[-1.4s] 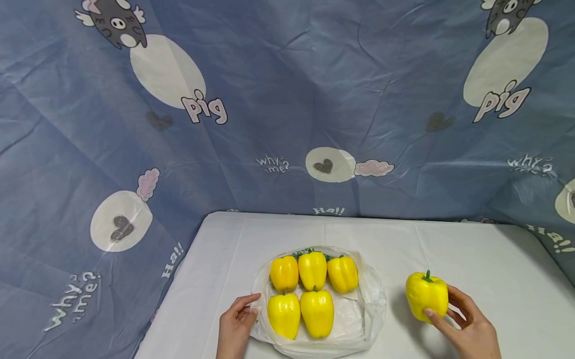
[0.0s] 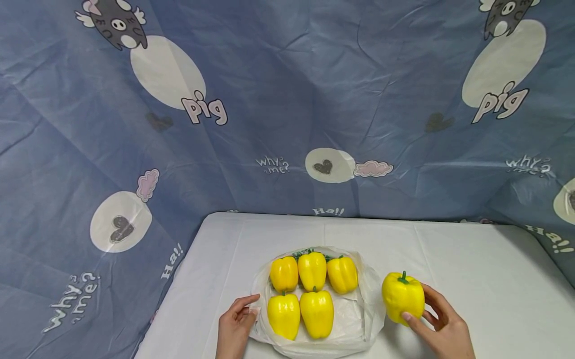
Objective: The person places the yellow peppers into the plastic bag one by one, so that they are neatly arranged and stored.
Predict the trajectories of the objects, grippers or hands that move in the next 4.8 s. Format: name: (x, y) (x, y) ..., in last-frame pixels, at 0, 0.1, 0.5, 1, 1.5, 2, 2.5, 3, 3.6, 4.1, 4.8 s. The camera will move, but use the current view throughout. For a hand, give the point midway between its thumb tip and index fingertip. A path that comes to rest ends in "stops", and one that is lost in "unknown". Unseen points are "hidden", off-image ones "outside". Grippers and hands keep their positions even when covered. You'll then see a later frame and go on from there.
yellow bell pepper: (403, 297) (402, 297) (394, 299) (383, 297) (372, 302) (363, 305) (355, 308) (351, 306) (350, 310) stops
right hand: (404, 294) (402, 295) (393, 293) (381, 291) (369, 297) (360, 298) (351, 299) (345, 301) stops

